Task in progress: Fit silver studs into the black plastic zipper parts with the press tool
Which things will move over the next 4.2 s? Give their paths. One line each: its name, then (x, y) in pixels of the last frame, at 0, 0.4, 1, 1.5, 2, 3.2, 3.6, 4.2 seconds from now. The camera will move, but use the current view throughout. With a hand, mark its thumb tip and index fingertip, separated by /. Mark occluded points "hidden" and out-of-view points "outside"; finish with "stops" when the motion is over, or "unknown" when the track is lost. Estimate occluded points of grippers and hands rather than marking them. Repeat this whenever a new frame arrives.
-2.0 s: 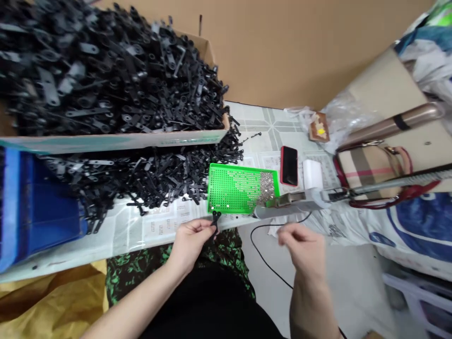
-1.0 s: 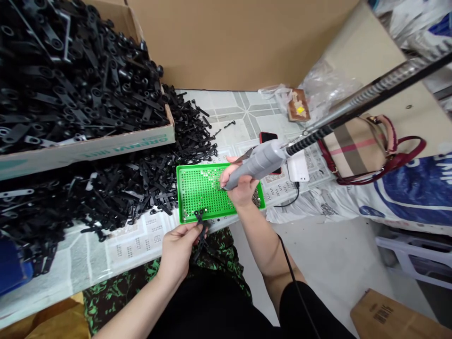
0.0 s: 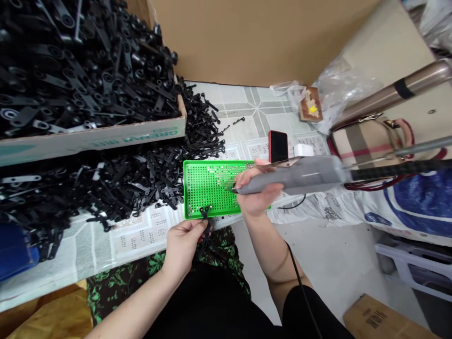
grey electric screwdriver: (293, 176) (270, 200) (262, 218) (281, 166) (276, 173) (281, 206) (281, 208) hidden
right hand: (275, 186)/(253, 163) (257, 219)/(223, 188) (225, 251)/(204, 205) (269, 174)/(250, 158) (254, 176)/(249, 165) (250, 220)/(236, 194) (245, 223)/(231, 196) unknown

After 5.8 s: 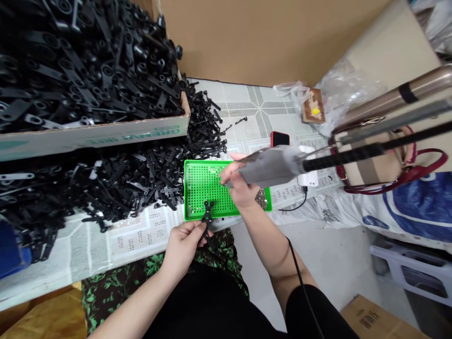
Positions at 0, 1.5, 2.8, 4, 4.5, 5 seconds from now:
grey electric screwdriver: (267, 168) hidden (264, 157) hidden (242, 237) (247, 241)

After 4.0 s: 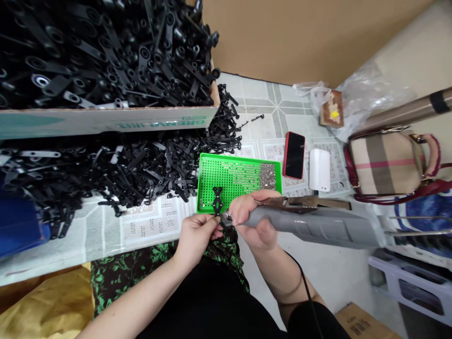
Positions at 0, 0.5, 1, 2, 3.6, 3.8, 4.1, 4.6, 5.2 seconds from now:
grey electric screwdriver: (307, 225) (312, 231) (316, 236) (322, 252) (289, 207) stops
black plastic link assembly: hidden hidden hidden hidden hidden outside outside (71, 271) (102, 262)
left hand: (222, 216)/(222, 227) (222, 216)/(221, 227) (222, 216)/(221, 227) (221, 216)/(220, 228) outside outside outside/(26, 288) (58, 243)/(76, 248) (97, 267)/(102, 229)
right hand: (265, 226)/(259, 201) (271, 229)/(264, 204) (269, 234)/(266, 207) (261, 243)/(258, 212) unknown

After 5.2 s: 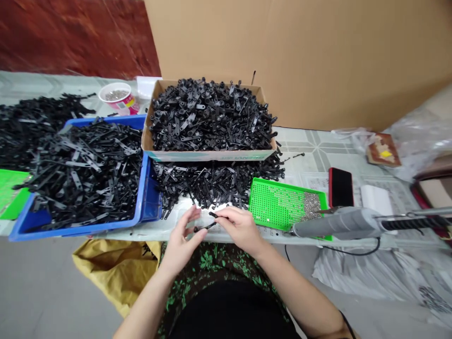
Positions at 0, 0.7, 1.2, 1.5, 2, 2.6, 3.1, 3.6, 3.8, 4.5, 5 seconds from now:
grey electric screwdriver: (338, 224) (338, 224) (338, 224) (338, 224) (338, 224) (338, 224) (338, 224) (338, 224) (338, 224) (338, 224) (345, 218)
black plastic link assembly: (206, 226) (214, 219) (217, 221) (221, 224) (224, 224) (232, 223) (225, 220) (237, 222) (239, 223) (253, 227) (273, 227)
left hand: (207, 225)/(204, 209) (215, 222)/(216, 223) (215, 216)/(215, 220) (224, 218)/(221, 221) (228, 222)/(226, 228) (235, 228)/(231, 225) (229, 214)/(226, 210) (241, 225)/(239, 222) (243, 227)/(241, 222) (255, 231)/(252, 237) (279, 226)/(275, 231)
right hand: (215, 217)/(210, 218) (216, 220)/(219, 222) (239, 198)/(235, 198) (237, 194)/(234, 194) (228, 213)/(225, 215) (246, 144)/(242, 139) (221, 194)/(221, 197) (242, 218)/(235, 216) (244, 215)/(237, 211) (256, 231)/(253, 230) (315, 219)/(310, 202)

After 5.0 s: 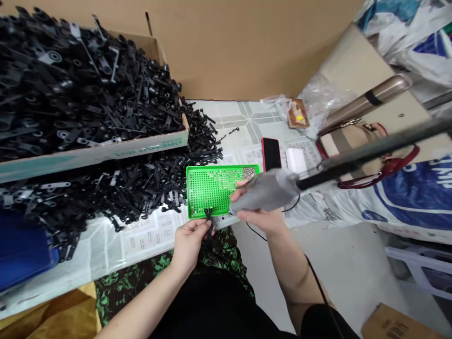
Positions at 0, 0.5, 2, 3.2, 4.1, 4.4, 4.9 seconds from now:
grey electric screwdriver: (265, 193) (254, 158) (260, 189) hidden (253, 164) (275, 173) (266, 187)
right hand: (235, 208)/(233, 187) (239, 169)/(226, 155) (242, 207)/(222, 186) unknown

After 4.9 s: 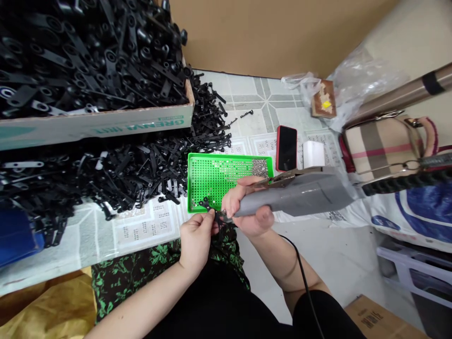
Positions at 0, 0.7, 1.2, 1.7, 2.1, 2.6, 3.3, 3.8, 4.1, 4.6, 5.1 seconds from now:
grey electric screwdriver: (297, 195) (294, 212) (287, 197) (279, 137) (275, 153) (288, 187) (286, 203) (286, 206) (285, 211) (274, 196) (274, 135)
left hand: (217, 209)/(216, 220) (216, 210)/(216, 221) (218, 209)/(217, 222) (219, 216)/(221, 220) (220, 215)/(219, 221) (217, 214)/(218, 225) (216, 215)/(217, 227) (215, 216)/(217, 228) (216, 215)/(216, 227) (215, 216)/(216, 227) (218, 220)/(216, 220)
right hand: (268, 211)/(243, 184) (258, 231)/(234, 192) (259, 213)/(238, 176) (255, 142)/(245, 135) (245, 158)/(241, 142) (268, 201)/(237, 179) (254, 221)/(232, 189) (254, 221)/(233, 192) (247, 226)/(227, 194) (245, 213)/(223, 184) (248, 142)/(241, 134)

